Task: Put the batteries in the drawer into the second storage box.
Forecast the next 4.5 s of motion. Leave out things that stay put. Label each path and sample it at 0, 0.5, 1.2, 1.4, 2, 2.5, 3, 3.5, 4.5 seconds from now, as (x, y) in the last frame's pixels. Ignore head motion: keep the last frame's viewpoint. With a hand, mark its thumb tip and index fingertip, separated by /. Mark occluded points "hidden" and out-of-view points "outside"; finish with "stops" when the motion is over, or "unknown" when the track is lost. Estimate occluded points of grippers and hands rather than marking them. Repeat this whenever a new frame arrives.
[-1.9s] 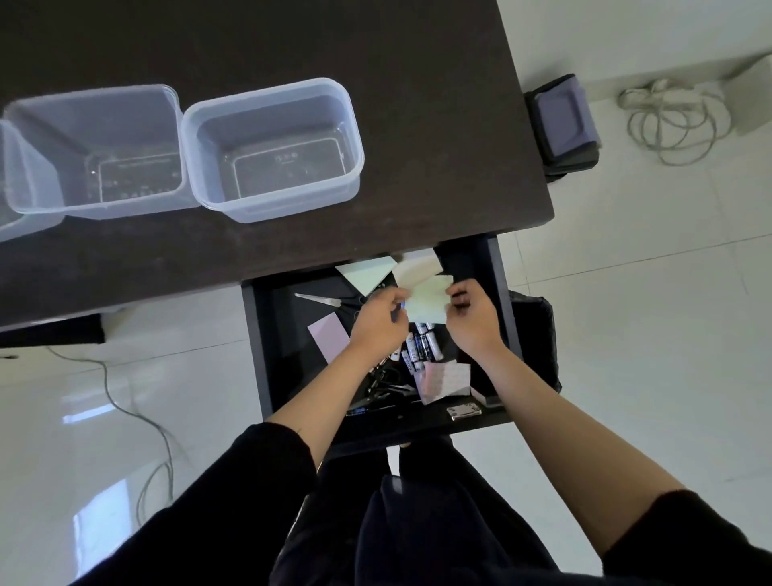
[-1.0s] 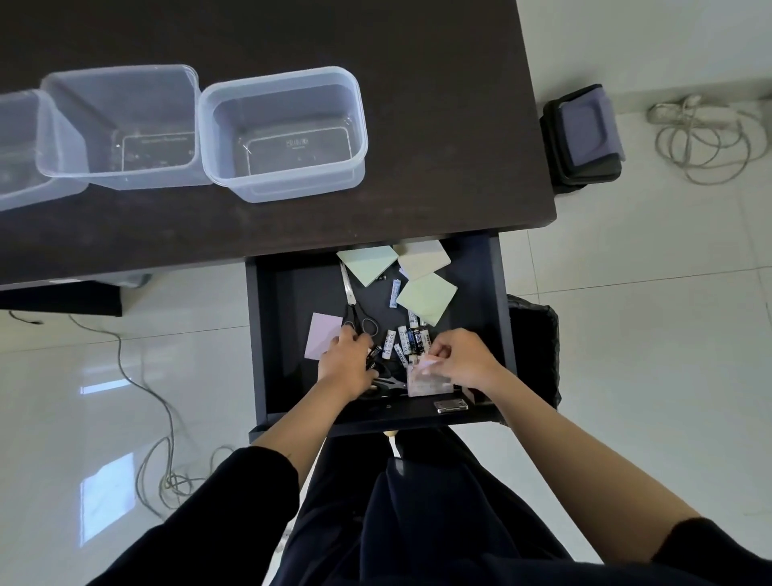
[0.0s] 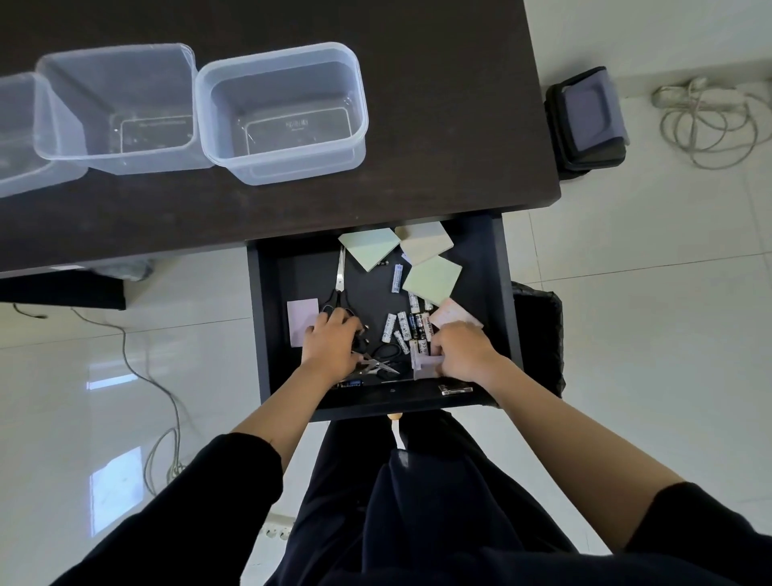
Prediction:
mint sticky note pad: (369, 246) (369, 246) (369, 246) (369, 246) (369, 246) (369, 246) (348, 239) stops
lilac patterned note pad: (427, 364) (436, 306) (472, 316) stops
long black-handled scissors: (340, 290) (346, 305) (341, 271) stops
bunch of batteries: (408, 327) (408, 327) (408, 327) (408, 327) (402, 322) (404, 331) (399, 329) (399, 329) (399, 350)
left hand: (361, 353)/(359, 323) (335, 354)/(337, 339) (330, 322)/(339, 286) (375, 309)/(390, 273) (373, 334)/(382, 303) (378, 324)/(378, 278) (384, 294)/(384, 244) (383, 289)/(379, 249) (383, 382)/(387, 341)
right hand: (437, 367)/(434, 358) (443, 304)/(450, 305) (424, 328)/(414, 312) (438, 316)/(435, 299) (413, 319)/(406, 271) (431, 328)/(433, 294) (418, 327)/(407, 307) (425, 325)/(418, 302) (410, 370)/(403, 327)

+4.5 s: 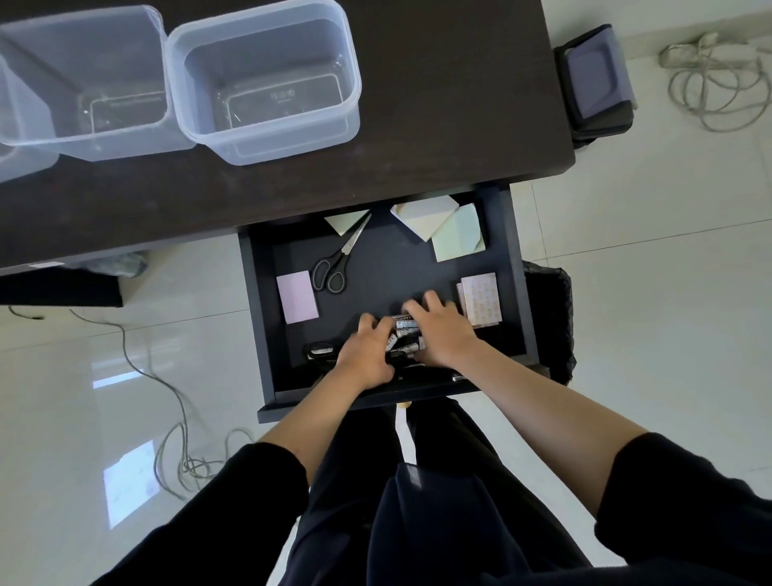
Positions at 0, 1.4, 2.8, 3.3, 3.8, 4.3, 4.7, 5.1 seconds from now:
black-handled scissors: (372, 353) (372, 353) (372, 353) (372, 353) (372, 353) (372, 353) (372, 353) (406, 344)
bunch of batteries: (405, 336) (412, 288) (177, 217) outside outside stops
left hand: (389, 369)/(392, 327) (376, 300)/(382, 289) (137, 223)/(131, 219) outside outside (259, 294)/(263, 278) (373, 351)/(358, 328) (370, 344)/(366, 340)
right hand: (417, 356)/(408, 311) (449, 294)/(456, 289) (172, 231)/(181, 224) outside outside (300, 275)/(296, 270) (427, 340)/(418, 306) (416, 345)/(420, 329)

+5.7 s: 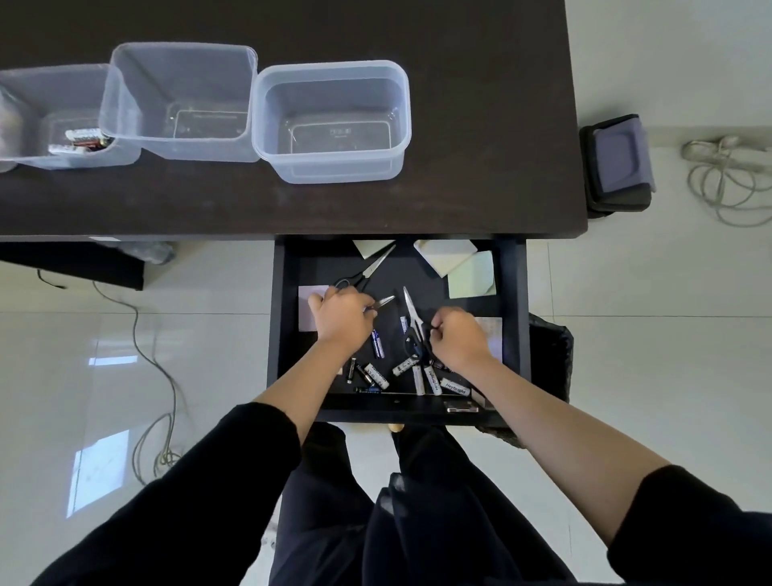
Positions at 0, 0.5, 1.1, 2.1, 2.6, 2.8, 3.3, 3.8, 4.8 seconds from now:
small black-handled scissors: (372, 306) (356, 293) stops
black-handled scissors: (417, 324) (432, 305) stops
bunch of batteries: (401, 371) (392, 364) (397, 378) (402, 383) (404, 380) (405, 387) (401, 380) (362, 309) (94, 119)
left hand: (371, 304)/(372, 301) (372, 335)/(372, 321) (382, 384)/(392, 366) (390, 390)/(393, 381) (382, 392)/(388, 382) (378, 396)/(387, 388) (375, 387)/(378, 379) (329, 322)/(335, 314) (28, 115)/(44, 115)
right hand: (438, 329)/(436, 327) (416, 344)/(406, 320) (417, 379)/(413, 365) (417, 392)/(413, 384) (432, 393)/(419, 377) (432, 398)/(420, 385) (442, 393)/(427, 383) (376, 327)/(370, 307) (48, 107)/(43, 97)

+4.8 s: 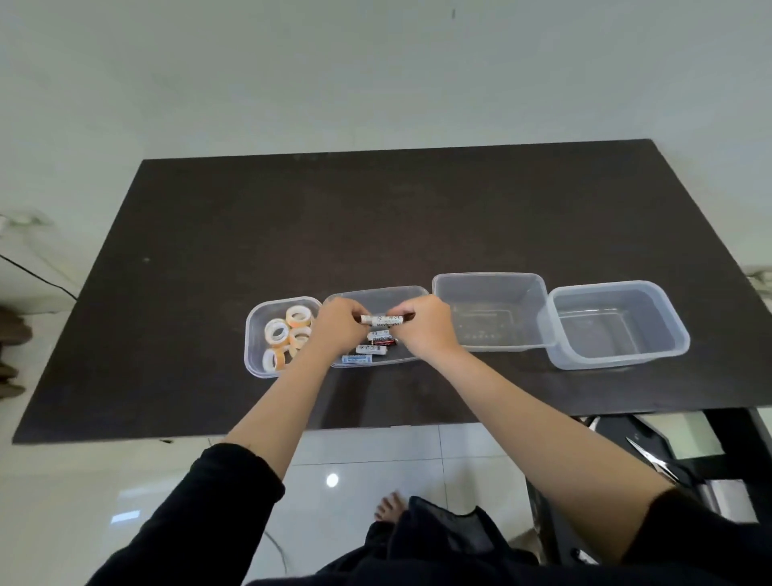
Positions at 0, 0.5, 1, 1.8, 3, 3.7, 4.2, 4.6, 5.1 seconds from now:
small bunch of batteries: (711, 571) (711, 571) (711, 571) (711, 571) (696, 569) (667, 564) (666, 564) (676, 566) (679, 572)
left hand: (364, 328)/(369, 326) (362, 331)/(372, 310) (478, 431)/(489, 418) (609, 561)/(594, 552) (638, 558)/(613, 539) (639, 569)/(621, 529) (638, 576)/(640, 567) (648, 574)/(642, 565) (652, 574)/(646, 565)
right hand: (394, 324)/(386, 316) (394, 335)/(389, 310) (521, 433)/(516, 423) (717, 532)/(707, 536) (732, 555)/(702, 552) (684, 564)/(648, 546) (674, 567)/(660, 566) (682, 576)/(674, 572) (694, 577)/(692, 579)

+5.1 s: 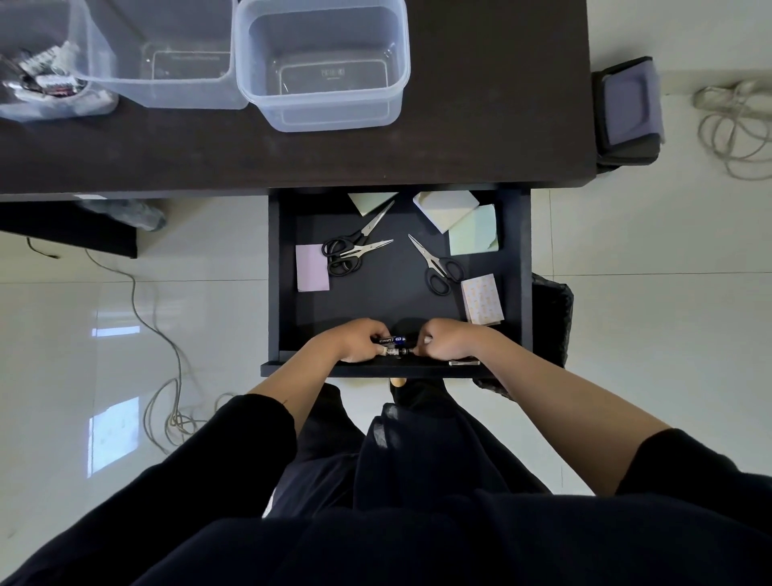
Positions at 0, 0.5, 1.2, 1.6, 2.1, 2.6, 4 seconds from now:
small bunch of batteries: (396, 346) (401, 334) (414, 334) (413, 339) (347, 300) (59, 138) (39, 79)
left hand: (382, 349)/(387, 344) (377, 349)/(381, 343) (406, 341)/(405, 331) (407, 343)/(408, 336) (335, 306)/(339, 306) (16, 133)/(31, 129) outside
right hand: (413, 350)/(420, 353) (427, 306)/(430, 314) (435, 313)/(439, 320) (435, 316)/(439, 323) (379, 286)/(386, 294) (88, 155)/(105, 168) (12, 93)/outside

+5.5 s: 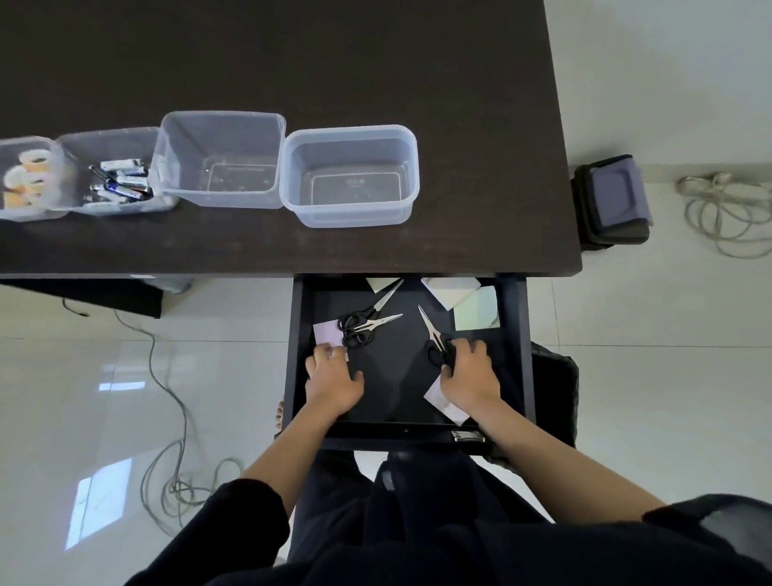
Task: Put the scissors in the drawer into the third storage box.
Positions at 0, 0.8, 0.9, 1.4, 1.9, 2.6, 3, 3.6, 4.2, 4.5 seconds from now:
purple sticky note pad: (328, 335) (320, 355) (320, 355) (320, 355) (320, 355) (320, 355) (320, 355) (320, 355) (320, 355) hidden
long black-handled scissors: (373, 309) (377, 331) (377, 331) (350, 347) (114, 342) (97, 152) (196, 142) (211, 169) (211, 179) (211, 179)
small black-handled scissors: (368, 325) (376, 350) (377, 351) (359, 370) (136, 365) (115, 179) (195, 165) (209, 174) (212, 185) (212, 185)
black-handled scissors: (435, 336) (442, 343) (440, 343) (418, 329) (194, 333) (202, 160) (245, 142) (225, 159) (204, 168) (178, 174)
left hand: (360, 371)/(343, 349) (379, 362)/(366, 325) (381, 361)/(366, 330) (365, 380)/(347, 345) (143, 371)/(112, 347) (112, 189)/(90, 150) (189, 169)/(190, 136) (193, 173)/(200, 126) (175, 183)/(190, 157) (141, 232)/(154, 202)
right hand: (444, 365)/(453, 345) (438, 361)/(454, 345) (443, 360)/(453, 348) (427, 345)/(429, 340) (201, 334)/(208, 322) (218, 165)/(229, 149) (264, 152)/(269, 135) (236, 157)/(248, 144) (218, 163)/(229, 143) (196, 205)/(193, 186)

